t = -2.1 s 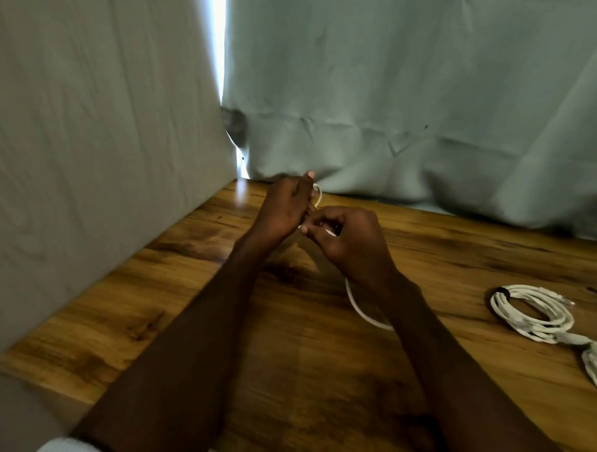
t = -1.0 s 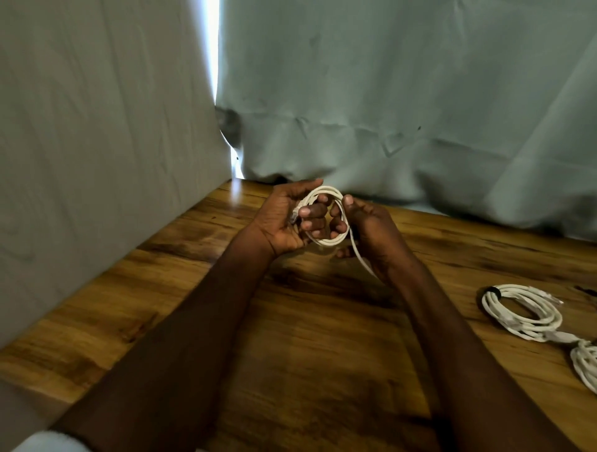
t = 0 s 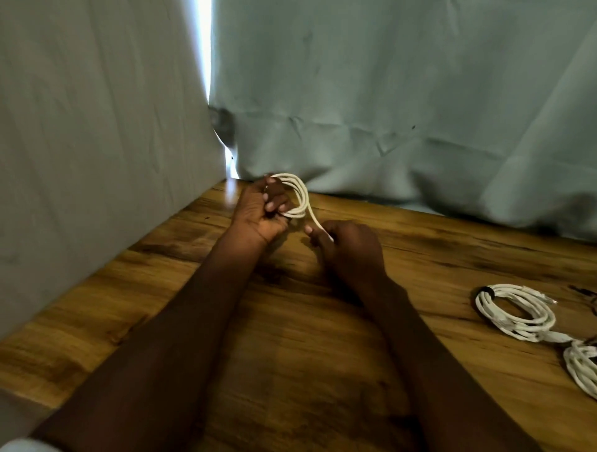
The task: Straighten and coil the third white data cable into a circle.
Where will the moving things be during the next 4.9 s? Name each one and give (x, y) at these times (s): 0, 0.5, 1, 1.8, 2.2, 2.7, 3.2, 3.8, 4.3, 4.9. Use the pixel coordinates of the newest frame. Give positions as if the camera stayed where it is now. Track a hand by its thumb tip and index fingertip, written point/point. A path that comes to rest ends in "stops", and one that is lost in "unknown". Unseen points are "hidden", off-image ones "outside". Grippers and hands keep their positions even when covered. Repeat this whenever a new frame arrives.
white data cable: (288, 197) (306, 215) (331, 232) (350, 228) (355, 234) (353, 234) (366, 237) (369, 253) (373, 247) (478, 264)
left hand: (278, 182)/(269, 187) (307, 176)/(311, 202) (333, 200)/(342, 231) (355, 204)/(365, 219) (354, 213)/(374, 231) (361, 208)/(362, 214) (370, 209)/(370, 215) (383, 223)/(377, 237) (371, 216)/(361, 225) (478, 236)/(467, 242)
right hand: (310, 225)/(314, 245) (284, 252)/(293, 256) (340, 200)/(339, 207) (375, 183)/(357, 208) (371, 189)/(367, 219) (357, 194)/(355, 208) (383, 202)/(396, 232) (380, 221)/(385, 228) (422, 231)/(398, 232) outside

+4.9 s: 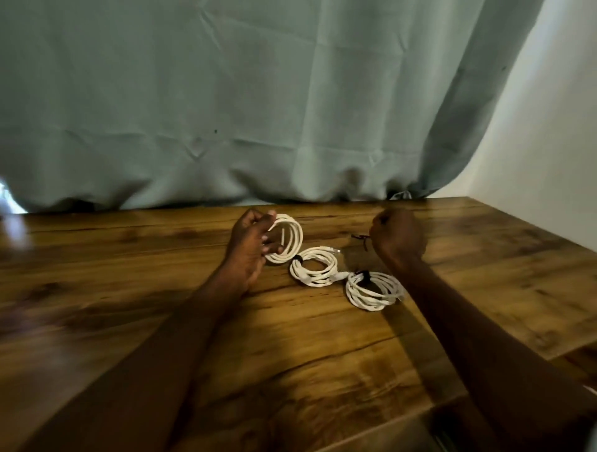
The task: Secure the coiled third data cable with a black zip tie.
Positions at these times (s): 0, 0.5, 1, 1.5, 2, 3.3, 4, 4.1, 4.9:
white data cable: (283, 239) (245, 220) (133, 241) (157, 243) (155, 243) (187, 234) (186, 233) (188, 234) (182, 234)
black zip tie: (364, 239) (294, 170) (190, 212) (195, 252) (191, 272) (189, 256) (186, 250) (187, 250) (182, 247)
left hand: (278, 216)/(269, 223) (232, 196)/(226, 207) (111, 219)/(103, 230) (142, 216)/(133, 226) (144, 213)/(137, 225) (177, 214)/(185, 224) (175, 207)/(178, 223) (173, 208)/(181, 218) (169, 211)/(184, 214)
right hand: (377, 223)/(376, 225) (283, 192)/(286, 196) (195, 231)/(180, 231) (194, 234)/(189, 229) (186, 237)/(165, 231) (178, 242)/(170, 232) (176, 239)/(172, 226) (175, 240)/(172, 226) (167, 241)/(161, 227)

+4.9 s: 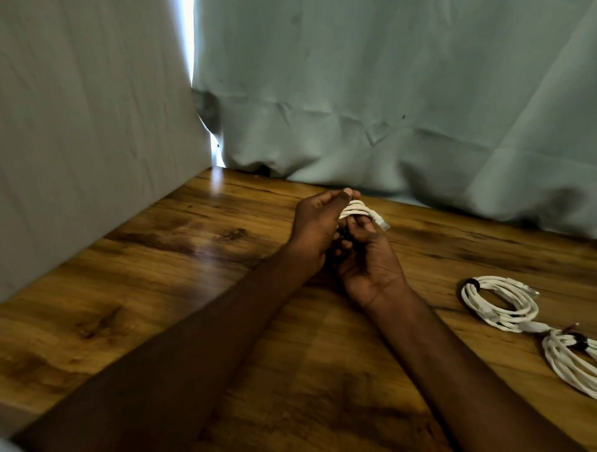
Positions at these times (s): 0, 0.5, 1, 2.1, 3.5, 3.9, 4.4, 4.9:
white data cable: (354, 218) (339, 217) (298, 211) (311, 218) (348, 231) (347, 232) (347, 234) (341, 236)
black zip tie: (344, 230) (333, 218) (329, 222) (361, 223) (371, 207) (369, 208) (365, 211) (361, 215)
left hand: (350, 192)/(359, 198) (335, 189)/(344, 195) (290, 177)/(297, 176) (308, 184)/(318, 182) (358, 205)/(366, 197) (357, 206)/(365, 199) (358, 206)/(364, 203) (357, 209)/(364, 215)
right hand: (341, 221)/(341, 206) (330, 222)/(324, 213) (341, 223)/(321, 199) (383, 192)/(374, 184) (383, 198)/(367, 210) (382, 197)/(367, 208) (374, 205)/(361, 218) (367, 208)/(362, 202)

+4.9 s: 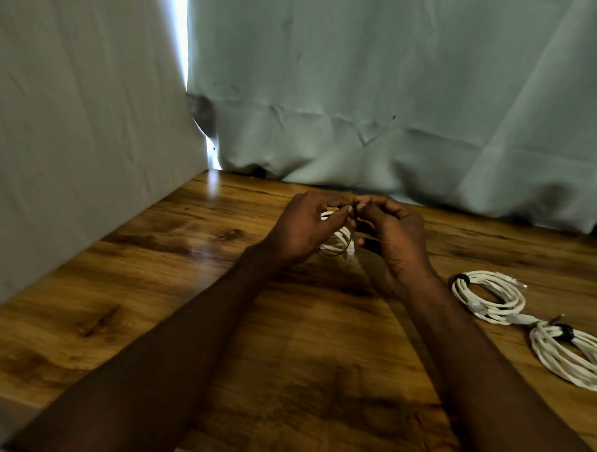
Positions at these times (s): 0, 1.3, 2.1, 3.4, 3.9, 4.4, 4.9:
white data cable: (334, 234) (313, 218) (321, 221) (334, 223) (341, 230) (359, 254) (375, 244)
black zip tie: (353, 213) (325, 201) (324, 216) (337, 208) (353, 213) (373, 230) (378, 218)
left hand: (348, 208)/(356, 213) (311, 176)/(313, 191) (314, 180)/(312, 197) (328, 196)/(333, 194) (345, 208)/(345, 208) (375, 241)/(372, 217) (385, 236)/(385, 219)
right hand: (358, 206)/(354, 201) (378, 219)/(384, 202) (348, 212)/(337, 209) (341, 220)/(334, 220) (372, 195)/(363, 206) (374, 207)/(371, 217) (363, 226)/(364, 229)

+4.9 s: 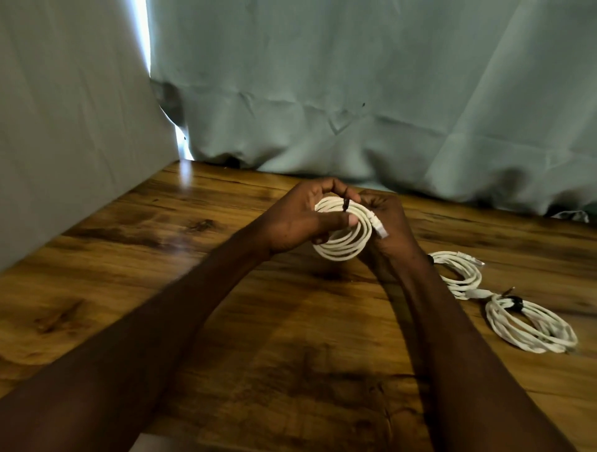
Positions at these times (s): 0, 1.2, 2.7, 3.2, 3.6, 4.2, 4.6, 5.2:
white data cable: (343, 228) (298, 218) (327, 235) (317, 221) (301, 223) (304, 234) (315, 233) (335, 238)
black zip tie: (346, 203) (300, 205) (335, 214) (316, 194) (315, 196) (300, 203) (323, 202) (337, 215)
left hand: (352, 221)/(352, 204) (300, 187)/(300, 202) (336, 225)/(337, 204) (317, 198)/(310, 192) (308, 197)/(312, 205) (290, 223)/(302, 211) (315, 198)/(318, 204) (333, 224)/(339, 199)
right hand: (333, 212)/(334, 215) (307, 222)/(308, 213) (328, 213)/(323, 204) (331, 188)/(338, 181) (317, 204)/(310, 185) (305, 212)/(302, 201) (316, 197)/(322, 193) (334, 211)/(320, 213)

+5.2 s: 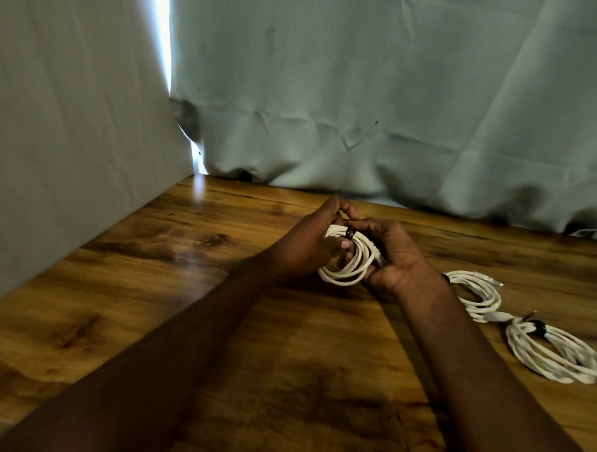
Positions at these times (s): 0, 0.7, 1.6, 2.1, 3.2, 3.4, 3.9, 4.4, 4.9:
white data cable: (348, 255) (336, 243) (332, 237) (330, 235) (316, 251) (314, 257) (308, 254) (313, 247) (324, 245)
black zip tie: (351, 232) (338, 214) (332, 211) (333, 209) (323, 223) (320, 230) (309, 239) (315, 226) (325, 222)
left hand: (346, 241)/(352, 217) (333, 220)/(344, 204) (327, 216)/(342, 198) (326, 214)/(342, 183) (316, 228)/(317, 235) (315, 234)/(318, 244) (301, 237)/(314, 238) (305, 226)/(316, 231) (318, 224)/(322, 219)
right hand: (347, 228)/(333, 230) (341, 209)/(330, 217) (339, 214)/(329, 218) (340, 211)/(329, 218) (325, 231)/(322, 216) (327, 237)/(321, 228) (309, 243)/(309, 229) (323, 231)/(319, 223) (335, 225)/(337, 219)

